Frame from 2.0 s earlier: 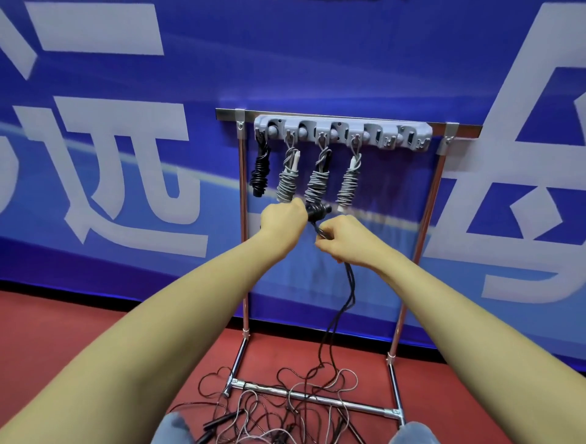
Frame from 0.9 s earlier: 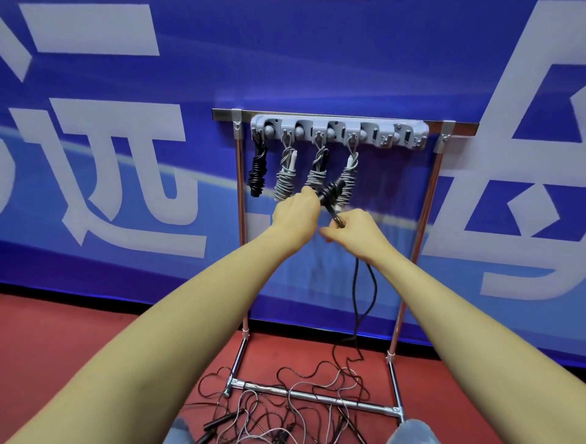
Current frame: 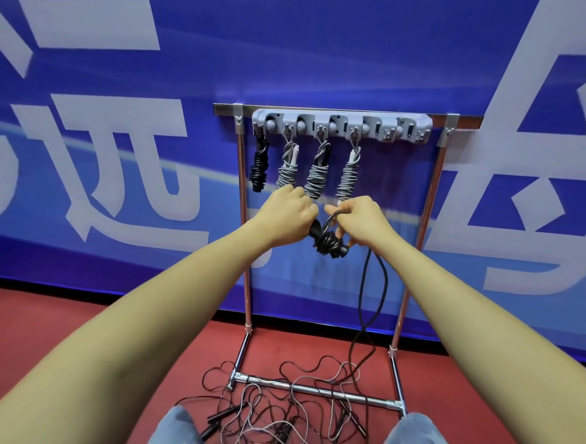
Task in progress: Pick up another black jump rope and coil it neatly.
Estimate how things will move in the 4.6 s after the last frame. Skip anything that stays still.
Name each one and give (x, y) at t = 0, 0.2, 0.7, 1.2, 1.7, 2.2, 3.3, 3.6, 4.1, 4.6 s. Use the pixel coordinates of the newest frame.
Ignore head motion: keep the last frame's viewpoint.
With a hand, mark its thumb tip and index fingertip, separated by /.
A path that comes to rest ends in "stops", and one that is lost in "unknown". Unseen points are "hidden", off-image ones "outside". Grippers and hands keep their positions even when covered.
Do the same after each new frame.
black jump rope: (327, 241) (335, 229) (322, 183) (313, 230) (319, 230) (323, 185) (314, 245) (319, 246) (325, 175) (305, 224)
left hand: (302, 216)/(294, 222) (319, 205)/(302, 210) (301, 195)/(296, 186) (282, 213)/(285, 218) (305, 209)/(301, 213) (300, 203)/(299, 188) (269, 228)/(283, 229) (298, 239)/(293, 226) (311, 200)/(299, 186) (277, 217)/(284, 209)
right hand: (327, 207)/(332, 226) (329, 206)/(347, 223) (331, 219)/(338, 231) (326, 205)/(325, 198) (318, 204)/(331, 217) (325, 226)/(340, 234) (311, 213)/(329, 219) (318, 205)/(340, 218) (327, 209)/(341, 223) (323, 216)/(312, 213)

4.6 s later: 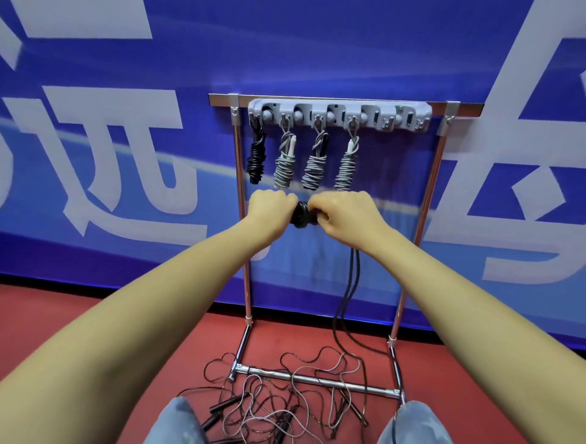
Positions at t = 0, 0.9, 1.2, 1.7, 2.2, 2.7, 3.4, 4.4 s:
black jump rope: (302, 215) (317, 163) (306, 176) (304, 231) (316, 221) (303, 164) (288, 221) (299, 148)
left hand: (275, 208)/(282, 200) (315, 188)/(301, 168) (291, 197)/(283, 187) (268, 214)/(273, 220) (304, 211)/(308, 194) (290, 187)/(284, 169) (270, 208)/(275, 208) (304, 174)/(291, 165)
right hand: (321, 206)/(310, 204) (322, 198)/(331, 211) (315, 214)/(330, 225) (317, 205)/(316, 202) (315, 197)/(324, 206) (309, 198)/(320, 209) (299, 212)/(301, 209) (308, 193)/(316, 204)

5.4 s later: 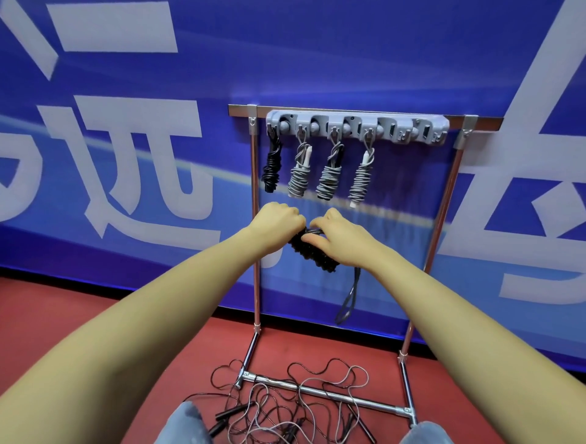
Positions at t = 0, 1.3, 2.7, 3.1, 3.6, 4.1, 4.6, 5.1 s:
black jump rope: (312, 251) (298, 206) (305, 238) (298, 217) (308, 201) (302, 199) (311, 200) (317, 203)
left hand: (285, 223)/(287, 224) (289, 217)/(289, 200) (290, 244)/(300, 223) (295, 230)/(293, 213) (309, 214)/(306, 177) (292, 214)/(294, 193) (320, 215)/(309, 187) (329, 210)/(318, 184)
right hand: (302, 234)/(312, 232) (315, 228)/(309, 237) (315, 220)/(317, 223) (311, 213)/(316, 222) (312, 201)/(315, 203) (321, 207)/(317, 206) (325, 197)/(329, 204) (326, 197)/(336, 200)

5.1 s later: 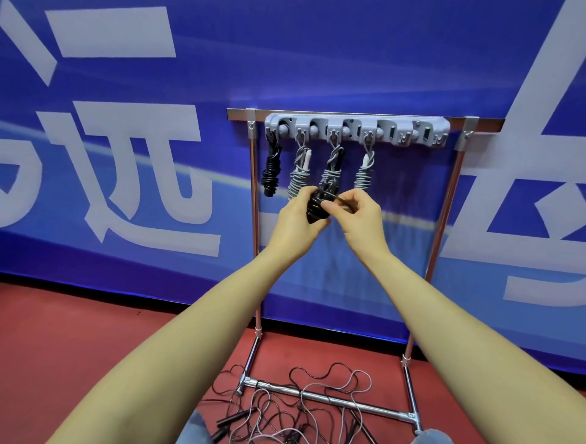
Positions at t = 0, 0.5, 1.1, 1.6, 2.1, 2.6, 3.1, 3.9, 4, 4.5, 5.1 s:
black jump rope: (317, 208) (311, 207) (314, 214) (312, 208) (308, 224) (316, 211) (310, 215) (311, 234) (311, 235) (305, 240) (302, 239)
left hand: (328, 215)/(317, 188) (313, 219)/(301, 201) (326, 225)/(308, 192) (304, 222)/(301, 194) (322, 231)/(303, 207) (312, 220)/(306, 174) (318, 222)/(314, 208) (323, 227)/(317, 214) (323, 226)/(317, 215) (318, 229)/(312, 213) (315, 233)/(312, 214)
right hand: (325, 202)/(336, 205) (317, 213)/(318, 209) (336, 206)/(332, 202) (323, 215)/(318, 201) (329, 206)/(326, 190) (322, 208)/(324, 191) (319, 213)/(318, 192) (324, 214)/(335, 217) (325, 214)/(334, 216) (322, 221)/(327, 214) (323, 218)/(329, 216)

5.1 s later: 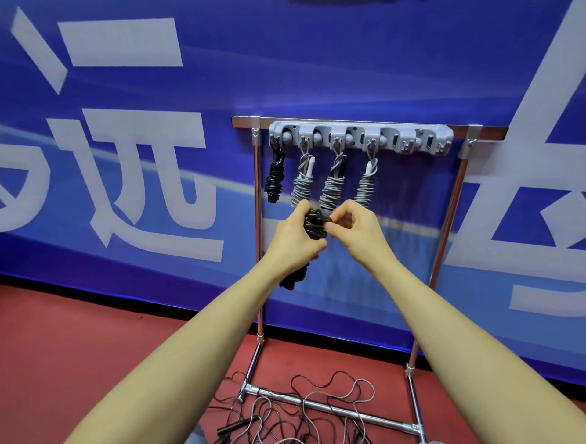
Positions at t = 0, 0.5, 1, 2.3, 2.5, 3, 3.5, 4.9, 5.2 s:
black jump rope: (305, 246) (302, 250) (306, 240) (296, 256) (294, 259) (287, 255) (291, 263) stops
left hand: (318, 240)/(315, 222) (316, 215)/(307, 225) (326, 224)/(311, 223) (321, 217)/(305, 222) (315, 220)/(302, 226) (303, 213)/(293, 221) (311, 220)/(299, 230) (313, 232)/(299, 229) (313, 229)/(297, 231)
right hand: (326, 226)/(332, 224) (318, 223)/(328, 224) (328, 230)/(332, 225) (325, 223)/(315, 218) (320, 229)/(314, 227) (304, 239)/(304, 225) (312, 237)/(313, 234) (309, 231)/(316, 235) (309, 228)/(321, 231)

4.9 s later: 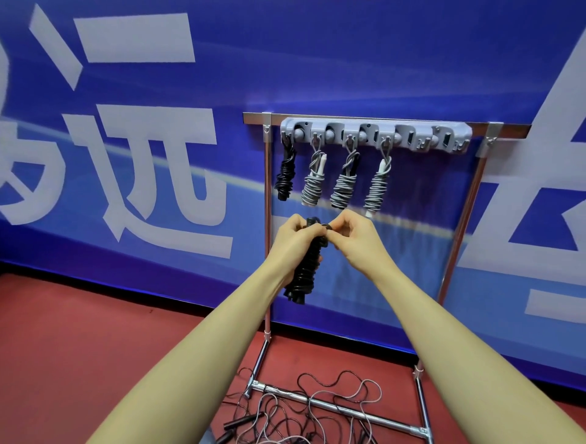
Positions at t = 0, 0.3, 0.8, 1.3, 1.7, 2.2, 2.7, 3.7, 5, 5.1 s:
black jump rope: (307, 263) (307, 262) (310, 256) (315, 245) (305, 250) (300, 250) (298, 247) (294, 238) (318, 237) (317, 233)
left hand: (325, 232)/(311, 228) (325, 228)/(309, 229) (323, 225)/(318, 207) (328, 229)/(323, 224) (317, 224)/(315, 228) (317, 222)/(316, 225) (316, 219)/(316, 219) (288, 241)/(285, 219) (321, 242)/(311, 228) (327, 238)/(317, 222)
right hand: (321, 230)/(328, 234) (321, 227)/(334, 231) (325, 227)/(336, 230) (330, 230)/(339, 231) (323, 236)/(327, 231) (322, 234)/(324, 232) (325, 222)/(321, 218) (309, 242)/(317, 241) (330, 209)/(322, 216) (331, 205)/(323, 209)

